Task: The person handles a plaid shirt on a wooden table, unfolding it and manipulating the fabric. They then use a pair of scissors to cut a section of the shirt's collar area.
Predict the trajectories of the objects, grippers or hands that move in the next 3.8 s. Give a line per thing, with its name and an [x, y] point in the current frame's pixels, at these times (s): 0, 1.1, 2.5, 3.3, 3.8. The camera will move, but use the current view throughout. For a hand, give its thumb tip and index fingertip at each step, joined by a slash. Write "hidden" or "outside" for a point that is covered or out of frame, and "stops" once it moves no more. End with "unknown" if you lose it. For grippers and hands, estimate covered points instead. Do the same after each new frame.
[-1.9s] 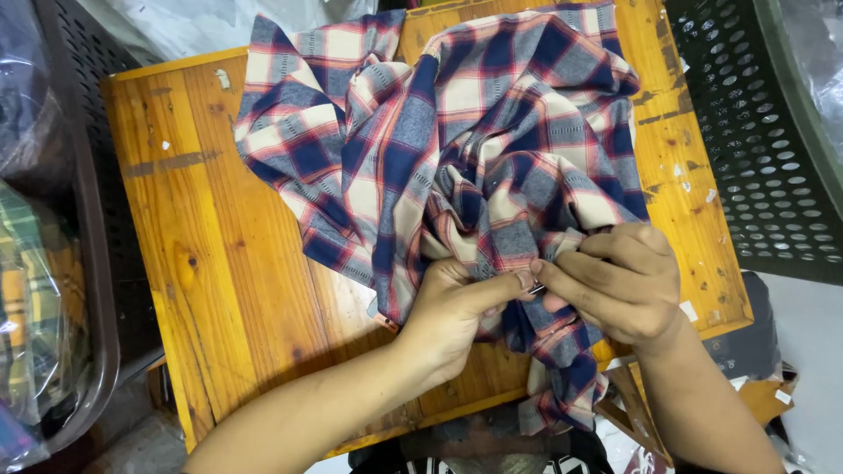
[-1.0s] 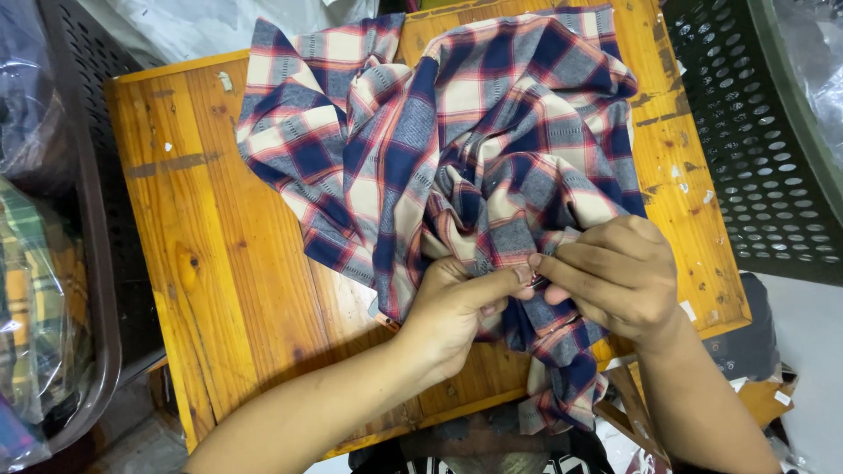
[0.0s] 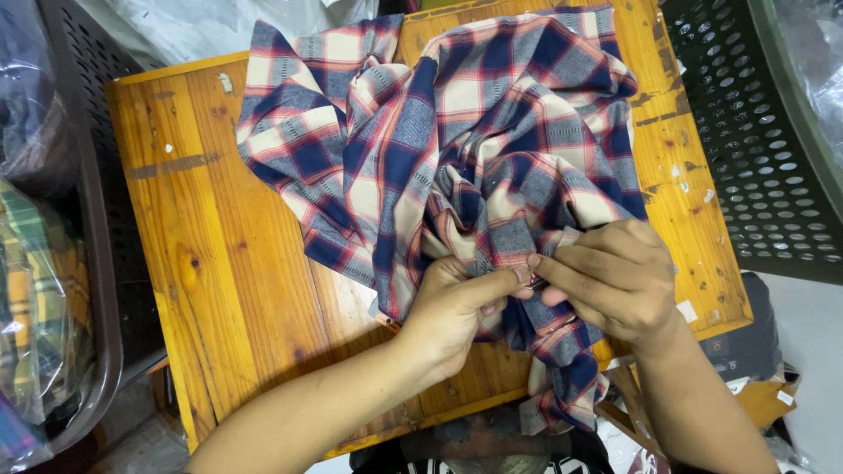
navy, cream and red plaid shirt: [454, 186] [455, 181] [502, 452] [429, 248] [411, 306]
left hand: [530, 279]/[522, 279] [491, 236]/[490, 273] unknown
right hand: [538, 294]/[534, 268] [535, 265]/[558, 233] [741, 309]/[711, 294] [556, 188]/[571, 164] [470, 468]/[471, 429]

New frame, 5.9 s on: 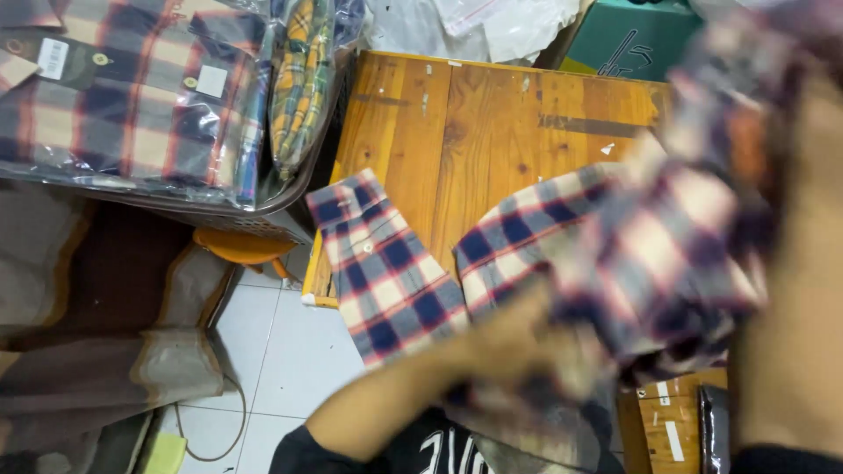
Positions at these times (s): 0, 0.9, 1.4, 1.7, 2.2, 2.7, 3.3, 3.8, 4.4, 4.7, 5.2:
navy, cream and red plaid shirt: [613, 257] [513, 253] [479, 270] [473, 274] [513, 269] [500, 287] [510, 299] [490, 260] [474, 270] [467, 257] [478, 237]
black and silver thread snips: hidden hidden hidden hidden [669, 183] [716, 238] [722, 249] stops
left hand: [565, 329]/[583, 288] [408, 306]/[424, 292] [506, 332]/[506, 301] [531, 352]/[557, 298] [508, 263]/[482, 279] [512, 367]/[481, 334] [458, 338]/[491, 315] [402, 339]/[416, 346] [414, 327]/[405, 327] [420, 354]/[407, 347] [473, 330]/[460, 327]

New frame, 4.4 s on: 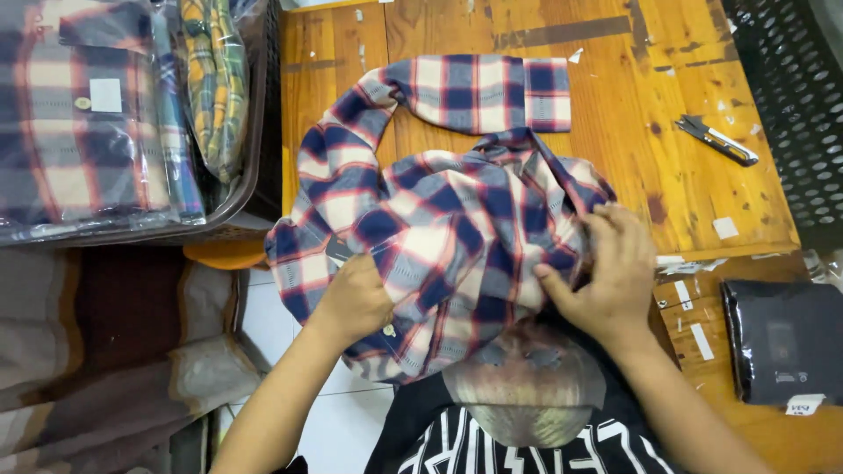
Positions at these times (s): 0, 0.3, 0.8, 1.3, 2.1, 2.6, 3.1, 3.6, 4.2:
navy, cream and red plaid shirt: [441, 230] [436, 217] [439, 195] [436, 199] [442, 201] stops
left hand: [394, 304]/[385, 305] [411, 327]/[397, 322] [458, 291]/[446, 291] [456, 283]/[452, 267] [452, 283]/[443, 260] [450, 274]/[458, 288] [437, 255]/[460, 279] [466, 291]/[454, 252] [430, 262]/[439, 256]
right hand: [539, 266]/[577, 227] [559, 186]/[562, 179] [452, 277]/[465, 249] [460, 255]/[460, 249] [498, 256]/[467, 222] [481, 245]/[468, 211] [477, 272]/[479, 247] [496, 235]/[484, 233] [498, 243]/[496, 238]

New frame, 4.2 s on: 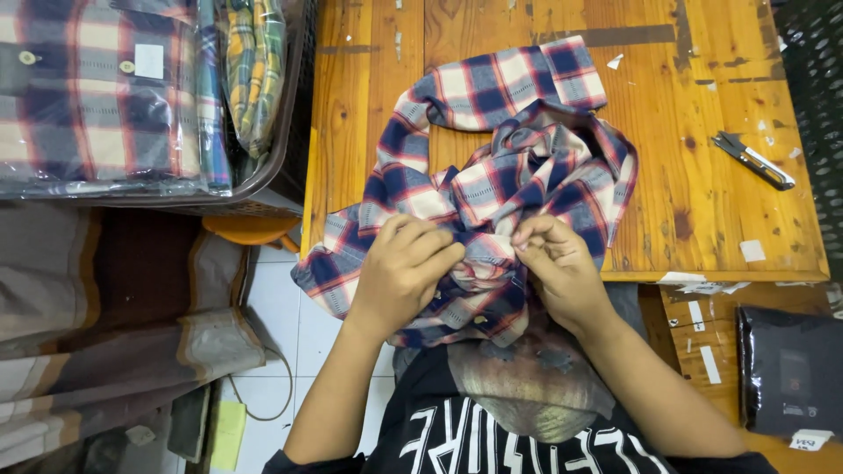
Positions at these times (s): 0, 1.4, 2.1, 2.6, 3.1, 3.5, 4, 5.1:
left hand: [454, 256]/[463, 250] [476, 287]/[475, 292] [463, 286]/[447, 270] [480, 276]/[450, 254] [464, 276]/[470, 261] [445, 245]/[461, 292] [462, 249]/[458, 295] [500, 288]/[503, 285]
right hand: [522, 244]/[521, 239] [474, 275]/[481, 232] [508, 243]/[500, 247] [514, 258]/[500, 231] [502, 251]/[496, 216] [481, 283]/[515, 251] [485, 278]/[502, 262] [537, 241]/[527, 259]

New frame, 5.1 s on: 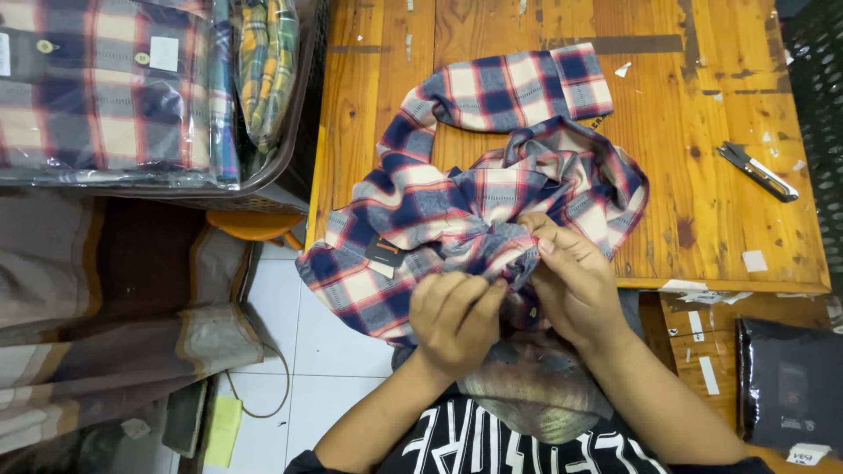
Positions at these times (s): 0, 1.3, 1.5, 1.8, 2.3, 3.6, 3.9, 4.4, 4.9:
left hand: [504, 288]/[507, 285] [496, 262]/[490, 228] [493, 253]/[497, 263] [479, 232]/[488, 240] [464, 236]/[461, 232] [476, 259]/[474, 271] [476, 269]/[475, 288] [487, 257]/[484, 250] [474, 246]/[472, 227]
right hand: [541, 243]/[531, 260] [529, 272]/[521, 288] [525, 275]/[517, 290] [527, 276]/[528, 268] [514, 288]/[507, 289] [517, 276]/[508, 276] [512, 269]/[508, 264] [518, 265]/[507, 263] [496, 301]/[500, 292]

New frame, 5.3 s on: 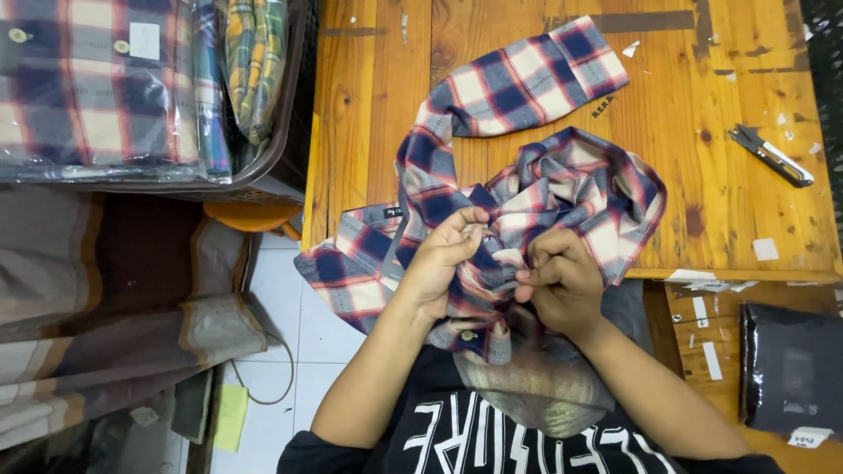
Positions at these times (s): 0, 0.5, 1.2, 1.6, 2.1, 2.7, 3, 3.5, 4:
left hand: [474, 228]/[477, 219] [520, 273]/[516, 244] [508, 266]/[514, 274] [503, 271]/[506, 277] [515, 295]/[515, 301] [514, 275]/[491, 295] [520, 280]/[491, 299] [534, 290]/[533, 283] [516, 311]/[511, 304]
right hand: [514, 292]/[522, 279] [522, 266]/[529, 285] [517, 299]/[526, 284] [519, 293]/[522, 293] [521, 300]/[523, 308] [544, 328]/[550, 333] [570, 315]/[580, 330] [583, 232]/[587, 240] [588, 216]/[602, 213]

